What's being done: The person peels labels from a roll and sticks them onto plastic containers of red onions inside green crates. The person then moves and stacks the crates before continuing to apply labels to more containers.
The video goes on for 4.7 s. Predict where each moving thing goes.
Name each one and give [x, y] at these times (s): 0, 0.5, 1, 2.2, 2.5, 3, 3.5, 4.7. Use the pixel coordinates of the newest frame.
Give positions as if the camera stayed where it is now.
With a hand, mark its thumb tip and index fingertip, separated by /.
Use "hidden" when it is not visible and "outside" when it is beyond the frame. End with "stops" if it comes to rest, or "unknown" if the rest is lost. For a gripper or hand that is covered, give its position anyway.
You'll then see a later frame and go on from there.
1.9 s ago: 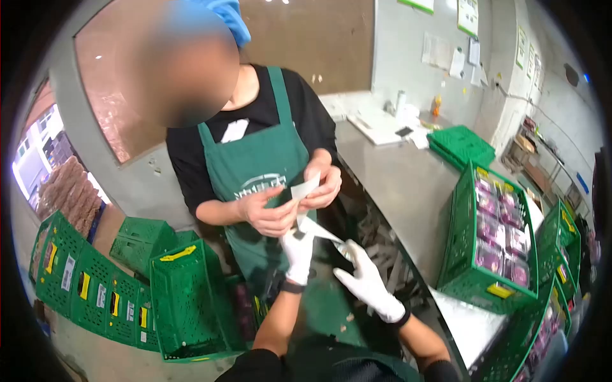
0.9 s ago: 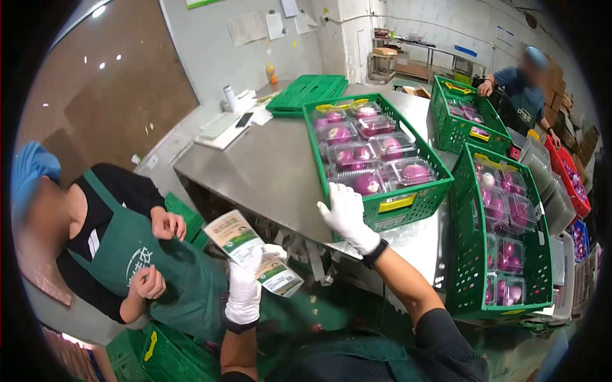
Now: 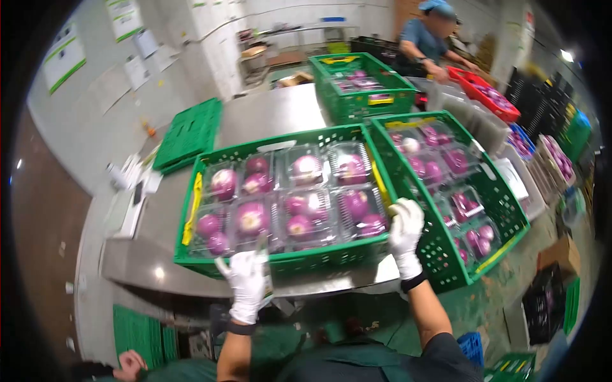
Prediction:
strip of labels on white backing paper: [265, 277] [293, 308] [294, 332] [226, 330] [218, 322] [195, 311] [232, 359] [229, 345]
green crate full of boxed red onions: [285, 202] [241, 218] stops
green and white product label: hidden [282, 281] [297, 329] [197, 251] [207, 249] stops
left hand: [258, 261]/[256, 255] [292, 313]/[293, 303] [290, 333]/[286, 323] [221, 340]/[227, 335] [215, 332]/[220, 329] [197, 317]/[199, 311] [217, 345]/[202, 343] [229, 346]/[197, 337]
right hand: [398, 217]/[396, 208] [282, 270]/[281, 272] [289, 313]/[288, 315] [186, 249]/[196, 245] [196, 249]/[205, 243] [188, 291]/[184, 287] [227, 348]/[224, 345] [229, 323]/[223, 321]

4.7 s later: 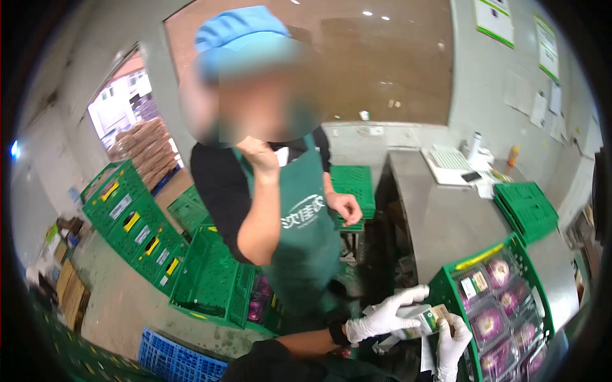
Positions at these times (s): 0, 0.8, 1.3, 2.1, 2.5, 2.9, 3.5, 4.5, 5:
strip of labels on white backing paper: [417, 323] [436, 321] [454, 314] [453, 289] [453, 284] [466, 288] [465, 310] [483, 325] [482, 307]
green and white product label: [435, 318] [498, 322] stops
green and white product label: hidden [438, 322] [454, 315] [506, 265] stops
green and white product label: hidden hidden hidden [456, 287] [455, 283] [472, 283] [537, 288] [524, 295] [524, 295]
green and white product label: hidden hidden hidden hidden hidden hidden hidden [488, 325] [535, 327]
left hand: [417, 323]/[424, 293] [439, 317]/[446, 317] [456, 309]/[462, 310] [456, 286]/[462, 288] [457, 282]/[463, 280] [471, 281]/[469, 284] [471, 314]/[476, 318] [491, 329]/[501, 300] [471, 294]/[472, 302]
right hand: [440, 323]/[443, 318] [501, 317]/[502, 322] [491, 313]/[501, 309] [508, 259]/[508, 265] [505, 256]/[509, 261] [483, 278]/[483, 280] [540, 284]/[538, 284] [497, 326]/[497, 323] [541, 326]/[541, 330]

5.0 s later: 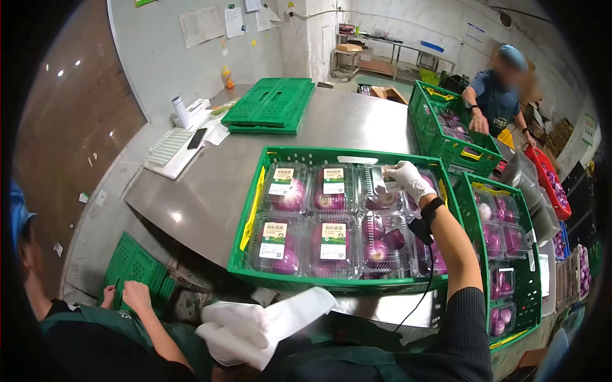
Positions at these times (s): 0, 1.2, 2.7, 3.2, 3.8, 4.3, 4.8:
strip of labels on white backing paper: [282, 318] [317, 322] [371, 316] [352, 327] [342, 316] [335, 312] [323, 324]
green and white product label: hidden hidden [359, 297] [431, 187] [424, 184] stops
green and white product label: hidden hidden hidden hidden hidden [348, 289] [469, 227]
left hand: [251, 333]/[266, 327] [332, 328]/[337, 316] [367, 326]/[362, 294] [344, 323]/[350, 322] [335, 308]/[337, 298] [319, 310]/[305, 319] [328, 329]/[330, 324]
right hand: [386, 173]/[390, 173] [407, 219]/[401, 223] [395, 300]/[394, 287] [431, 180]/[432, 182] [426, 183]/[433, 179] [356, 278]/[352, 274] [473, 212]/[472, 201]

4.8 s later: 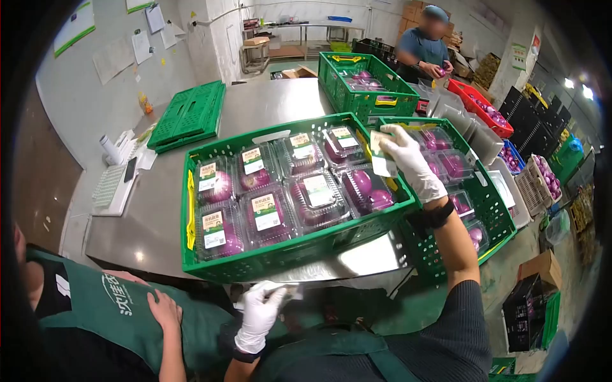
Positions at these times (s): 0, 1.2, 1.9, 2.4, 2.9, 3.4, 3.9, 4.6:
strip of labels on white backing paper: [279, 288] [173, 341] outside outside [429, 337] [467, 297] [478, 269] [486, 264]
green and white product label: [382, 154] [367, 182] stops
green and white product label: hidden hidden hidden hidden hidden [471, 292] [480, 263] [486, 259]
left hand: [285, 293]/[286, 287] [138, 379]/[137, 372] outside unknown
right hand: [381, 139]/[379, 131] [263, 296]/[245, 276] [269, 346]/[269, 341] [294, 373]/[278, 369] [455, 332]/[448, 317] [478, 287]/[476, 282] [487, 261]/[483, 251] [489, 186]/[483, 180]

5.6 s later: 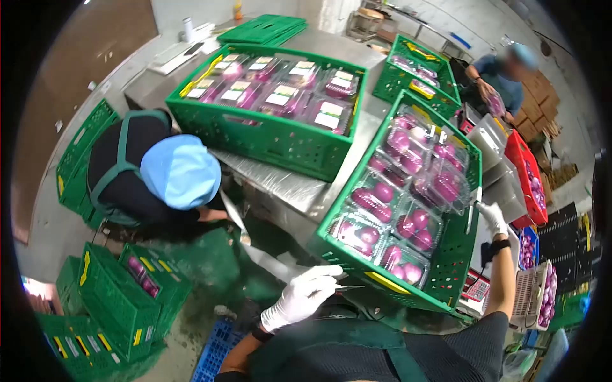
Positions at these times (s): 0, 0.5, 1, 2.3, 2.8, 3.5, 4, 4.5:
strip of labels on white backing paper: [337, 285] [347, 259] [290, 281] [244, 121] [214, 119] [228, 164] hidden hidden
green crate partly filled with boxed red onions: [406, 205] [408, 201] [372, 114] [372, 114] [372, 114] [372, 114] [372, 114] [372, 152]
green and white product label: [348, 286] [349, 257] [291, 280] [246, 117] [216, 112] [229, 161] hidden hidden
left hand: [329, 289]/[334, 285] [345, 267]/[347, 250] [289, 291]/[293, 278] [243, 125]/[248, 124] [213, 118]/[220, 116] [223, 167]/[235, 164] unknown
right hand: [480, 200]/[490, 206] [478, 204]/[481, 193] [389, 166]/[382, 157] [339, 99]/[335, 107] [308, 84]/[304, 109] [372, 116]/[378, 93] unknown

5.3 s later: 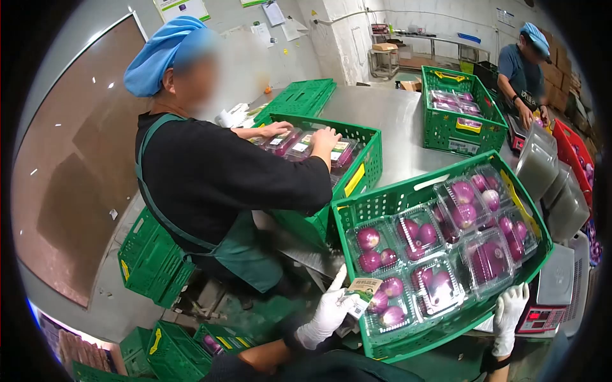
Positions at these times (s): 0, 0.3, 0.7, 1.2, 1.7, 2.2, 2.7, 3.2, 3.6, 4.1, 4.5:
strip of labels on white backing paper: [361, 296] [368, 257] [354, 276] [366, 309] [390, 326] [362, 283] [368, 275] [367, 267] [380, 270] [370, 303] [341, 291]
green crate partly filled with boxed red onions: [440, 256] [447, 253] [456, 236] stops
green and white product label: [361, 295] [370, 256] [356, 275] [371, 306] [405, 307] [459, 188] [407, 203] stops
green and white product label: hidden hidden hidden hidden hidden [363, 283] [370, 275] [369, 268] [381, 268] [415, 228] [389, 259]
left hand: [355, 298]/[354, 276] [362, 254]/[364, 236] [346, 282]/[357, 271] [371, 307]/[379, 294] [389, 326]/[401, 310] [365, 280]/[375, 281] [370, 273]/[380, 276] [370, 264]/[377, 265] [377, 265]/[380, 265] [367, 301]/[375, 293] [338, 290]/[348, 285]
right hand: [498, 301]/[503, 302] [488, 310]/[490, 318] [462, 301]/[469, 285] [384, 296]/[385, 291] [427, 284]/[427, 282] [453, 175]/[455, 178] [399, 198]/[407, 196] [400, 199]/[409, 193] [392, 261]/[391, 260] [423, 227]/[425, 228] [388, 251]/[398, 250]

